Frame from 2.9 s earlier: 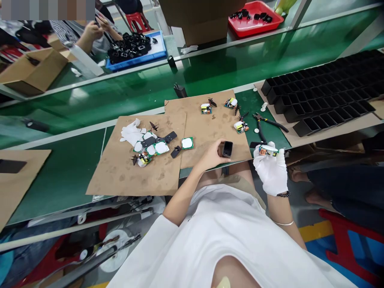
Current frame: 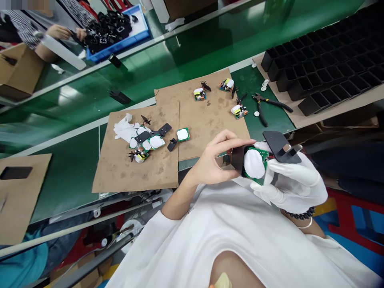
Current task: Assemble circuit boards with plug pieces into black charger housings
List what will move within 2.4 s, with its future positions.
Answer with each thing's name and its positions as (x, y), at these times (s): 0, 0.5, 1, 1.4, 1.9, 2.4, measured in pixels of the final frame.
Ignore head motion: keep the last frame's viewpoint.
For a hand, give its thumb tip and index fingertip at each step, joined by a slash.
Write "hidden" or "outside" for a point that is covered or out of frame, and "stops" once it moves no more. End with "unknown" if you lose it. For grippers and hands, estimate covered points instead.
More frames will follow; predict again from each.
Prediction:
black charger housing: (238, 159) (236, 159) (235, 158) (234, 158) (227, 143) (214, 133)
green circuit board with black plug piece: hidden hidden hidden (248, 163) (232, 141) (216, 126)
left hand: (250, 173)/(258, 144) (244, 169)/(254, 144) (242, 168)/(251, 143) (242, 169)/(250, 145) (234, 152)/(231, 132) (222, 137)/(216, 124)

